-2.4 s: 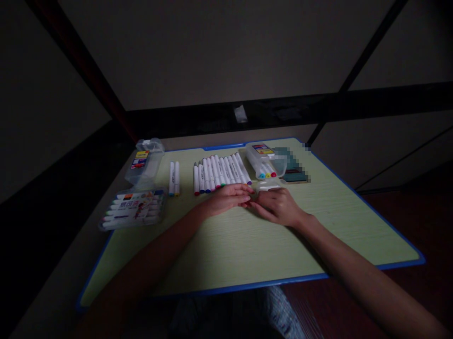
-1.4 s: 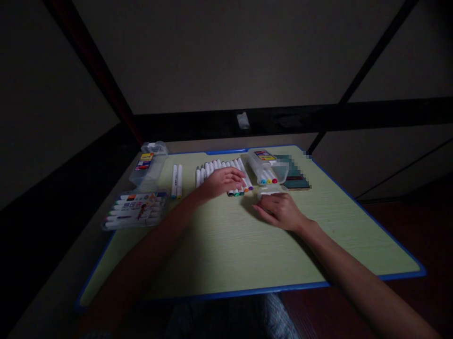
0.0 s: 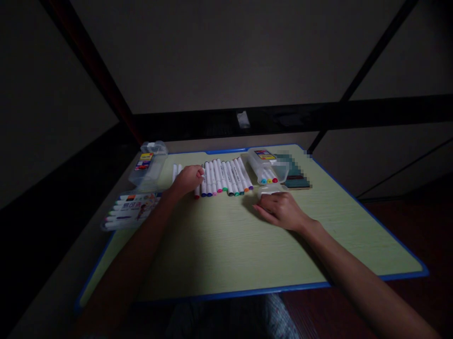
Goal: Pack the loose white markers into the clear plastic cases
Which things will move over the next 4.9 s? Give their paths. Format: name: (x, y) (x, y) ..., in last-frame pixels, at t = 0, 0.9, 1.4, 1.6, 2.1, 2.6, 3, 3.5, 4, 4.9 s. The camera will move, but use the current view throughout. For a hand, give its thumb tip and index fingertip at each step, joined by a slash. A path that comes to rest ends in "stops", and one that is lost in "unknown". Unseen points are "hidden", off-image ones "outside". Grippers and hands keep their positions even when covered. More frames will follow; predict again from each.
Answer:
white marker with blue end: (204, 183) (201, 183) (200, 183) (200, 183) (198, 182) (201, 175) (214, 170) (242, 188) (248, 198) (249, 196)
white marker with red end and gray tip: (197, 189) (196, 191) (194, 192) (192, 193) (188, 192) (187, 185) stops
left hand: (199, 178)/(204, 178) (202, 180)/(202, 173) (202, 181)/(201, 171) (201, 181)/(199, 170) (200, 180)/(198, 171) (201, 175)/(201, 165) (215, 171)/(214, 165) (243, 185)/(246, 184) (246, 194)/(247, 188) (247, 193)/(249, 188)

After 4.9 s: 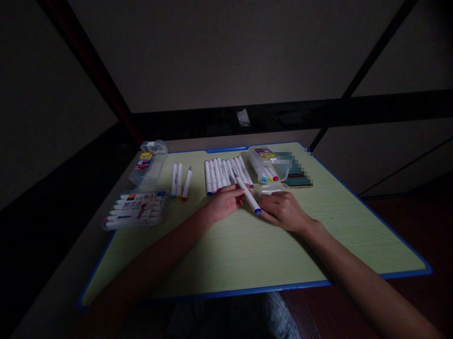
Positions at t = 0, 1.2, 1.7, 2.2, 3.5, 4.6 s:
white marker with blue end: (248, 195) (247, 195) (246, 196) (245, 197) (245, 199) (255, 205)
right hand: (256, 209)/(261, 213) (254, 209)/(262, 213) (254, 210)/(258, 209) (254, 211)/(249, 202) (246, 219)/(239, 217) (249, 222)/(248, 224)

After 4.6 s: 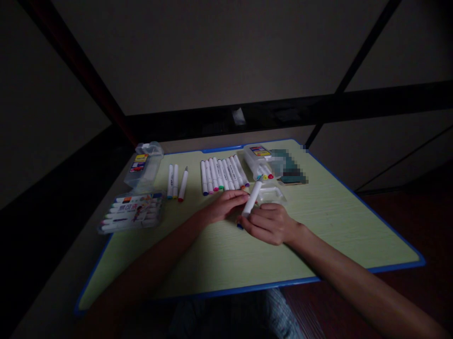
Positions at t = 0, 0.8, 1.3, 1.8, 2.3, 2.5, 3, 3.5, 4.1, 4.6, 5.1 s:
white marker with blue end: (250, 203) (269, 180) (281, 173) (275, 174) (275, 173) (276, 173) (274, 172) stops
left hand: (251, 199)/(252, 203) (260, 229)/(251, 231) (259, 228)/(251, 232) stops
right hand: (244, 221)/(243, 223) (266, 196)/(263, 193) (286, 184)/(286, 179) (281, 187)/(279, 181) (281, 185)/(278, 179) (281, 184)/(277, 179) (287, 182)/(275, 174) (287, 182)/(274, 172) stops

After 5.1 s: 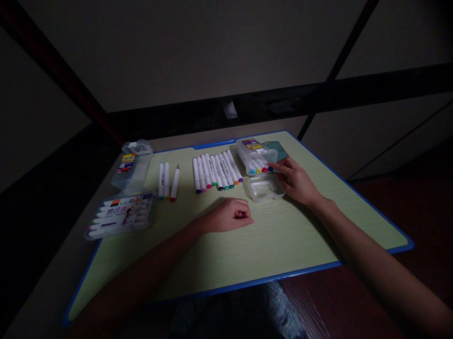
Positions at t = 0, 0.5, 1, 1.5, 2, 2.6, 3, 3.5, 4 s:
right hand: (277, 176)/(265, 165) (272, 172)/(267, 166) (272, 173)/(267, 167) (271, 172)/(267, 167) (270, 173)/(266, 167) (270, 173)/(267, 168) (275, 178)/(281, 186) (268, 190)/(278, 200) (259, 200)/(271, 207)

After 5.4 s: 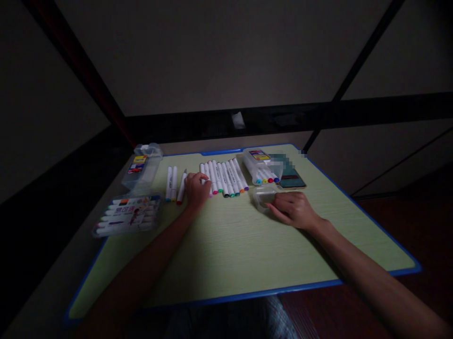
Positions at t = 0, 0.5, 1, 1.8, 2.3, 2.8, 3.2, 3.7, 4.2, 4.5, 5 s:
white marker with light pink end: (208, 178) (208, 178) (208, 178) (208, 178) (208, 178) (208, 178) (207, 178) (207, 176) (203, 164) (212, 156) (247, 189)
left hand: (206, 182)/(207, 180) (207, 183)/(205, 178) (208, 183)/(205, 178) (209, 183)/(206, 181) (208, 182)/(205, 185) (208, 183)/(205, 186) (208, 183)/(205, 186) (208, 182)/(205, 185) (202, 170)/(202, 173) (216, 165)/(212, 168) (255, 200)/(253, 192)

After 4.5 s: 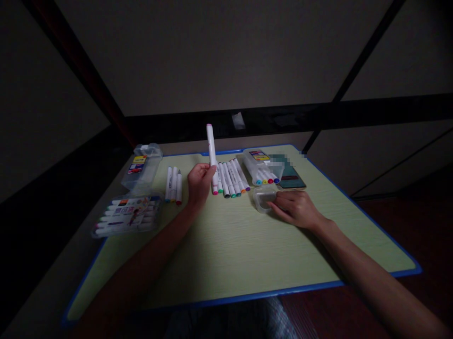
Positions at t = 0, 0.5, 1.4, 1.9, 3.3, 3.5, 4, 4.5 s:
white marker with light pink end: (212, 156) (248, 189) (250, 199) (249, 202) (279, 199) (279, 197) (275, 192) (268, 184)
left hand: (216, 166)/(213, 169) (255, 201)/(254, 192) (256, 209)/(251, 197) (256, 208)/(252, 198) (263, 218)/(259, 214) (264, 220)/(260, 214) stops
right hand: (270, 204)/(278, 212) (270, 204)/(278, 212) (261, 218)/(270, 220) (259, 221)/(250, 215) (275, 213)/(276, 210) (277, 209)/(275, 206) (277, 205)/(275, 199) (273, 197)/(266, 189)

